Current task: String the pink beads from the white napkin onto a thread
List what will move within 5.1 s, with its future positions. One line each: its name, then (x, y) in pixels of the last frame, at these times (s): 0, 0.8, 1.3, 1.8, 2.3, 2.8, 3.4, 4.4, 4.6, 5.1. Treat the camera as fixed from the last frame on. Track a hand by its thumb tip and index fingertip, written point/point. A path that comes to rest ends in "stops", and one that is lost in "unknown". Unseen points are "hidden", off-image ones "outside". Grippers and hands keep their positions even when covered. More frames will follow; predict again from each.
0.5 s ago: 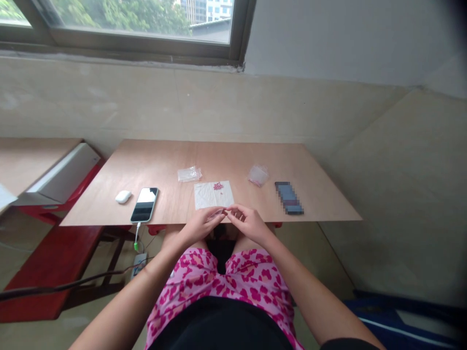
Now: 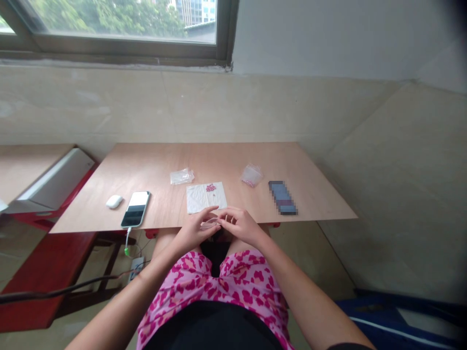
left hand: (219, 226)/(219, 208) (215, 227)/(215, 227) (213, 225)/(215, 227) (214, 223)/(214, 228) (212, 221)/(213, 223) (213, 224)/(215, 226) (211, 220)/(212, 223) stops

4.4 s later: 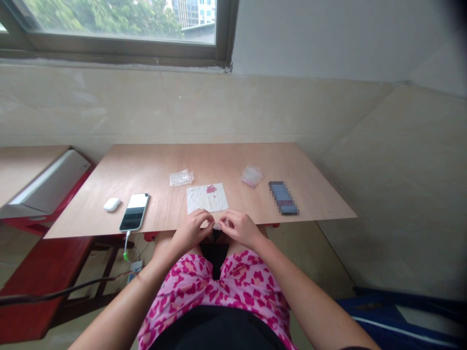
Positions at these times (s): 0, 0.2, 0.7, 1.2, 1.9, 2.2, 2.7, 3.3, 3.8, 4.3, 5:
small clear zip bag with pink beads: (217, 226) (216, 227) (216, 224) (217, 220) (216, 220) (217, 227) (217, 229) (216, 230) (217, 231) (217, 225) (259, 184)
left hand: (212, 223)/(213, 225) (212, 223)/(213, 226) (211, 222)/(211, 225) (208, 218)/(208, 222) (208, 219)/(208, 222) (213, 222)/(212, 223) (214, 224)/(212, 229) (214, 225)/(204, 233) (214, 224)/(206, 232) (211, 213)/(211, 219) (209, 218)/(211, 220)
right hand: (221, 224)/(221, 226) (221, 224)/(221, 227) (221, 223)/(222, 225) (224, 217)/(225, 220) (222, 219)/(222, 214) (220, 222)/(218, 226) (219, 225)/(219, 229) (219, 227)/(227, 232) (220, 223)/(232, 234) (223, 213)/(224, 222) (262, 179)/(266, 174)

